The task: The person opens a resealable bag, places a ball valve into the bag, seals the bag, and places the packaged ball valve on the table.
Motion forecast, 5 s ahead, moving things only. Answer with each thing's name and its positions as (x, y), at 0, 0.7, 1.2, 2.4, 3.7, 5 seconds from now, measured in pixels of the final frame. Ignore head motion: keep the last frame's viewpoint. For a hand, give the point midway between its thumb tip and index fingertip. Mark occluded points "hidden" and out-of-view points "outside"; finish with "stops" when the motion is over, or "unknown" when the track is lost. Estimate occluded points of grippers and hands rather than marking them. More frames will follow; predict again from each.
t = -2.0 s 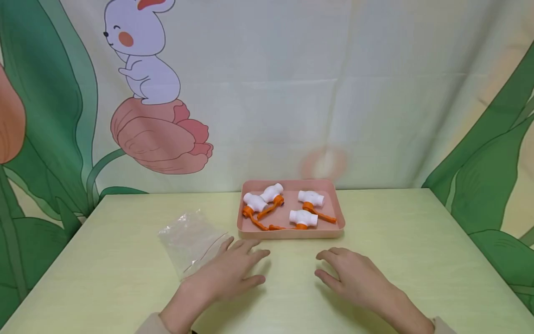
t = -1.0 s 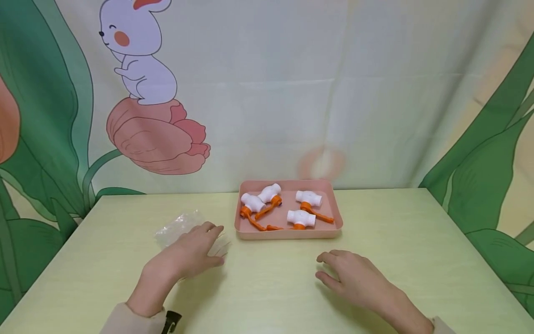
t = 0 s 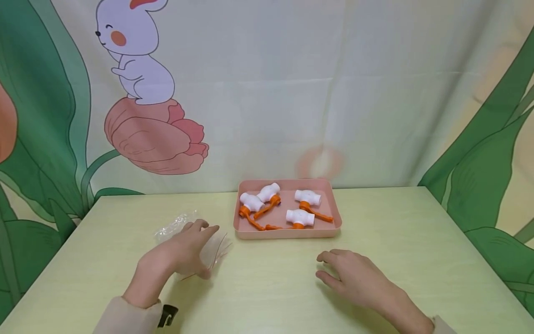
clear resealable bag with red zip line: (196, 244) (196, 244) (196, 244) (240, 248) (267, 257) (271, 257)
left hand: (216, 243) (215, 242) (218, 241) (259, 239) (280, 248) (276, 247)
right hand: (307, 258) (305, 258) (304, 257) (292, 252) (287, 243) (284, 244)

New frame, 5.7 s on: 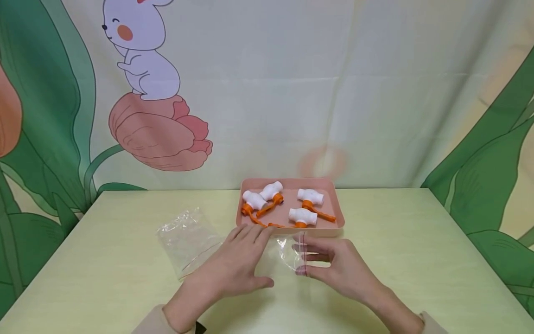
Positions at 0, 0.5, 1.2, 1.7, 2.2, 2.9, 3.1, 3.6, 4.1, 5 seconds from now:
right hand: (286, 245) (288, 246) (283, 252) (281, 253) (284, 252) (299, 216) (299, 213) (298, 210) (290, 216) (302, 204)

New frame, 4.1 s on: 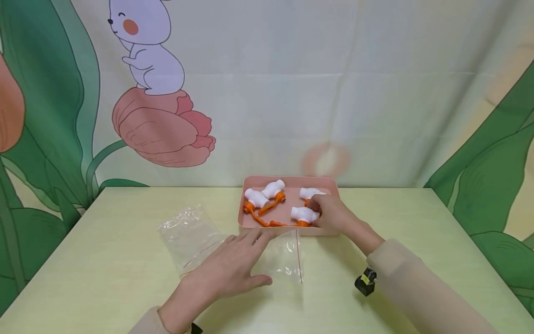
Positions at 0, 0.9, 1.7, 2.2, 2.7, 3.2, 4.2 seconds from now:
clear resealable bag with red zip line: (272, 256) (271, 255) (265, 249) (258, 243) (261, 242) (266, 240) (268, 241)
white ball valve with orange handle: (304, 217) (306, 209) (317, 204) (327, 212) (322, 223) (312, 228) (304, 232)
left hand: (269, 247) (269, 246) (262, 241) (256, 237) (259, 236) (264, 234) (267, 231)
right hand: (292, 214) (304, 202) (315, 198) (325, 206) (322, 214) (314, 219) (307, 222)

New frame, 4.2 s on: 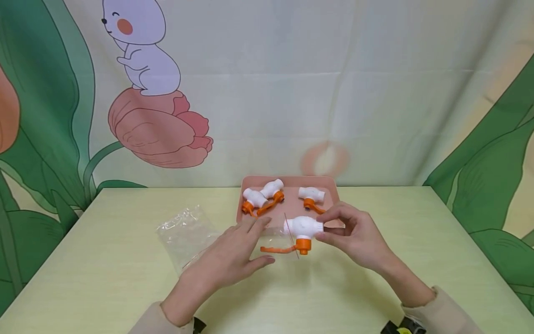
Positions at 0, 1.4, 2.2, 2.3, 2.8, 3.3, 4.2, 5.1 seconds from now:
clear resealable bag with red zip line: (267, 241) (279, 244) (281, 247) (281, 247) (284, 248) (289, 250) (292, 254) (290, 243)
white ball valve with orange handle: (302, 233) (290, 241) (288, 239) (289, 239) (289, 238) (294, 241) (295, 249) (287, 238)
left hand: (266, 232) (281, 235) (281, 231) (282, 231) (286, 232) (290, 229) (288, 228) (280, 212)
right hand: (305, 223) (293, 226) (289, 223) (290, 221) (292, 219) (295, 216) (292, 216) (301, 212)

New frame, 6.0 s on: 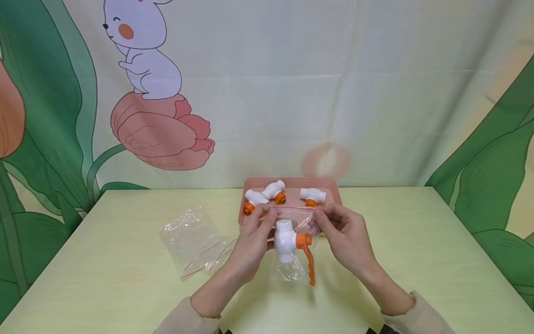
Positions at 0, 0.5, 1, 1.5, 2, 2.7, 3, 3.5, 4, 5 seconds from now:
left hand: (272, 207) (271, 210) (271, 209) (269, 208) (275, 207) (276, 210) (280, 211) (278, 211) (281, 212) (285, 216)
right hand: (302, 211) (302, 210) (304, 208) (299, 211) (299, 211) (294, 214) (294, 216) (294, 216) (298, 215) (293, 219)

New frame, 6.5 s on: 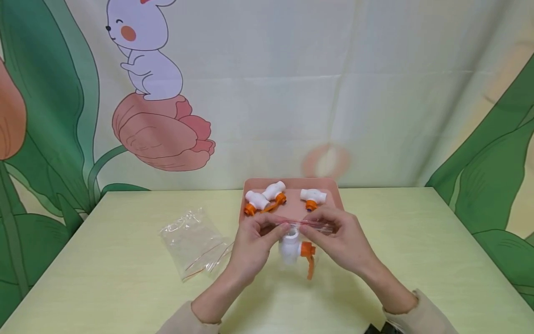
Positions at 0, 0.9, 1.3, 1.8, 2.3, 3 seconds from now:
clear resealable bag with red zip line: (298, 249) (300, 253) (300, 256) (296, 260) (294, 246) (298, 230)
white ball valve with orange handle: (295, 248) (298, 250) (297, 253) (295, 255) (292, 238) (298, 231)
left hand: (282, 218) (285, 221) (283, 222) (278, 223) (265, 215) (268, 215)
right hand: (292, 221) (300, 227) (303, 230) (302, 220) (305, 218) (290, 227)

